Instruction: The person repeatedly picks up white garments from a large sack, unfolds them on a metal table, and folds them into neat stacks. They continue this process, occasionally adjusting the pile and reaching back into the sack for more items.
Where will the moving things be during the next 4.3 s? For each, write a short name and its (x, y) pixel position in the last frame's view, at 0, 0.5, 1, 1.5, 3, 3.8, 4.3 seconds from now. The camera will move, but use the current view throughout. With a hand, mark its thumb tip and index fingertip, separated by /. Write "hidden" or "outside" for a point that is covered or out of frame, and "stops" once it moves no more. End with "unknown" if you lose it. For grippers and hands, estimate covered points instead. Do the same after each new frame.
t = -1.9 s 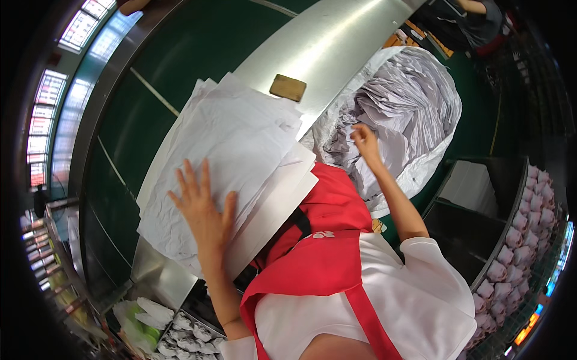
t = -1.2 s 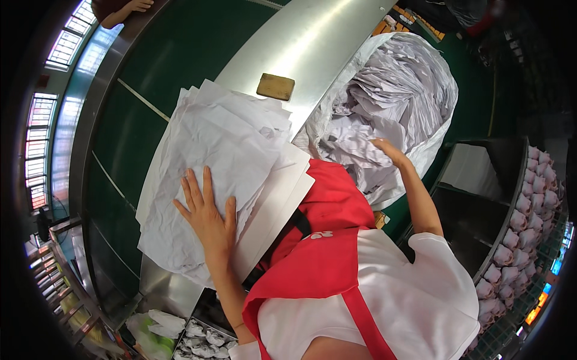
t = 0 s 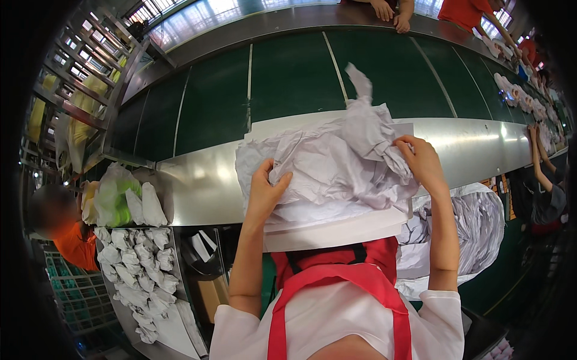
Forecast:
crumpled white paper sheet: (323, 166) (318, 173) (307, 177) (320, 179) (343, 173) stops
small white paper scrap: (370, 124) (439, 210) hidden hidden hidden hidden hidden
crumpled white paper sheet: hidden hidden hidden hidden (425, 239) (416, 246) (418, 186)
left hand: (290, 174)/(284, 164) (281, 172)/(275, 163) (279, 167)/(286, 170) (266, 164)/(263, 150) (319, 185)/(319, 147) unknown
right hand: (400, 143)/(398, 142) (440, 237)/(440, 234) (321, 210)/(344, 151) (373, 161)/(375, 155) (480, 215)/(476, 212) (423, 252)/(426, 251) (422, 196)/(421, 184)

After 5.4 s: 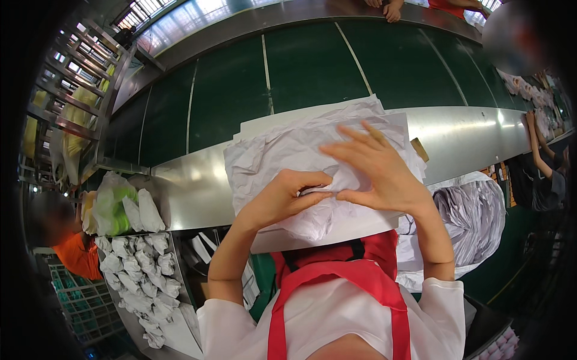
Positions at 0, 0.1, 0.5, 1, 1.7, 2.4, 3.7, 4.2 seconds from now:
crumpled white paper sheet: (316, 205) (325, 201) (318, 182) (325, 177) (339, 164) (339, 164) hidden hidden
crumpled white paper sheet: hidden hidden hidden hidden (398, 245) (416, 236) (337, 163) (367, 161)
left hand: (323, 200)/(328, 185) (320, 191)/(320, 175) (268, 169)/(262, 164) (317, 190)/(320, 154) (341, 198)/(352, 163) (346, 199)/(353, 163) (334, 191)/(346, 154) (330, 189)/(335, 151)
right hand: (343, 179)/(338, 149) (348, 178)/(346, 159) (361, 142)/(367, 136) (343, 184)/(340, 154) (388, 269)/(400, 257) (416, 239)/(413, 237) (349, 168)/(361, 135) (481, 324)/(474, 327)

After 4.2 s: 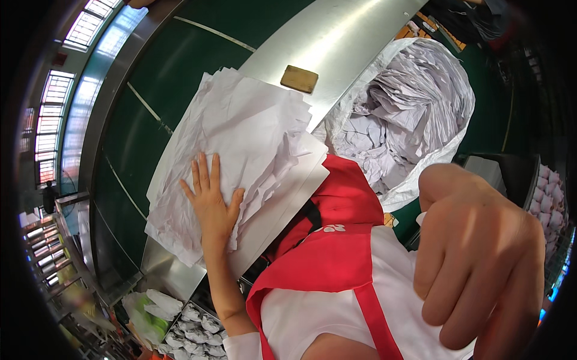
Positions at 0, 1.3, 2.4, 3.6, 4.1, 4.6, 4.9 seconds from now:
crumpled white paper sheet: (362, 133) (365, 133) (205, 158) (182, 168) (198, 155) (200, 189) (215, 213)
left hand: (243, 188)/(216, 155) (237, 188)/(211, 158) (201, 210)/(192, 167) (188, 195)/(184, 181) (180, 206)/(183, 171) (190, 208)/(195, 200) (206, 215)/(202, 209)
right hand: (452, 329)/(441, 333) (350, 139)/(354, 127) (222, 170)/(209, 134) (209, 185)/(195, 159) (192, 142)/(188, 129) (223, 112)/(217, 95) (218, 183)/(193, 172)

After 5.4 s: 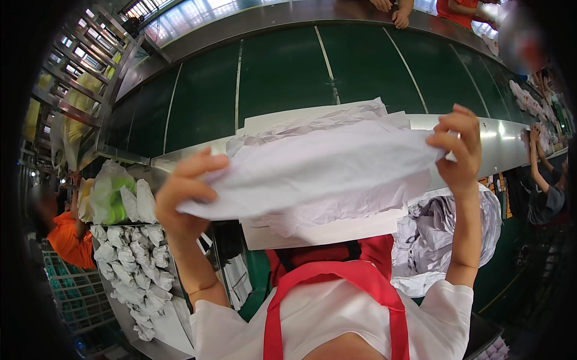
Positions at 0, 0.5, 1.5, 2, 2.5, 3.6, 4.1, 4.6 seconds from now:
crumpled white paper sheet: (320, 171) (332, 168) (356, 158) (356, 158) (356, 158) (356, 158) (356, 158) hidden
crumpled white paper sheet: hidden hidden (418, 225) (391, 227) (409, 236) (317, 159) (332, 159) (335, 159)
left hand: (227, 187)/(218, 189) (266, 213)/(270, 204) (313, 188)/(308, 145) (352, 195)/(361, 161) (355, 194)/(363, 161) (323, 157)/(319, 149) (306, 156)/(306, 152) (304, 164)/(306, 149)
right hand: (435, 144)/(432, 140) (401, 185)/(399, 181) (453, 182)/(451, 173) (382, 232)/(396, 218) (413, 249)/(419, 247) (339, 181)/(341, 154) (364, 155)/(366, 166) (367, 145)/(359, 150)

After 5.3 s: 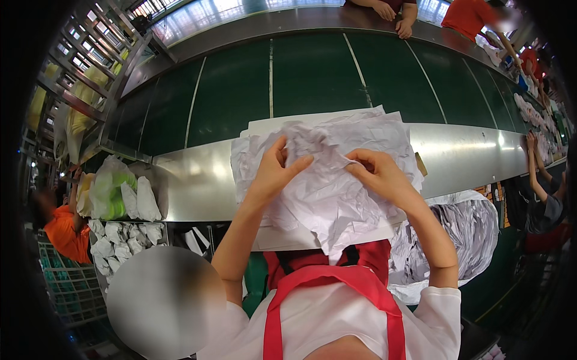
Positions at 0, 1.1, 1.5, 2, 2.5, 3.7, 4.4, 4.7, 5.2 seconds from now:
crumpled white paper sheet: (325, 187) (341, 160) (337, 168) (343, 164) stops
left hand: (304, 155)/(296, 136) (323, 199)/(328, 164) (309, 195)/(312, 155) (294, 189)/(298, 151) (303, 197)/(289, 153) (296, 191)/(284, 151) (286, 195)/(288, 151) (297, 194)/(299, 153) (301, 190)/(300, 153)
right hand: (350, 170)/(347, 159) (404, 130)/(416, 109) (359, 146)/(370, 121) (419, 232)/(419, 234) (442, 214)/(449, 215) (418, 256)/(424, 245) (420, 213)/(429, 211) (401, 208)/(411, 205) (388, 251)/(395, 240)

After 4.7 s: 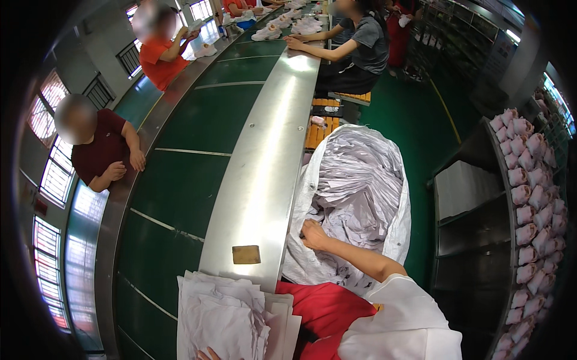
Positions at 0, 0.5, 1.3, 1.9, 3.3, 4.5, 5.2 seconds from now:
crumpled white paper sheet: hidden (326, 243) (315, 224) (338, 220) (216, 345) (227, 349) (228, 344)
left hand: (243, 359)/(207, 348) (238, 357)/(207, 348) (245, 357)/(211, 349) (245, 354)/(211, 345) outside/(206, 354) outside (255, 345)/(234, 339)
right hand: (301, 241)/(302, 227) (343, 260)/(333, 252) (315, 235)/(321, 223) (355, 216)/(355, 208) (199, 330)/(172, 312) (222, 309)/(192, 288) (212, 339)/(191, 338)

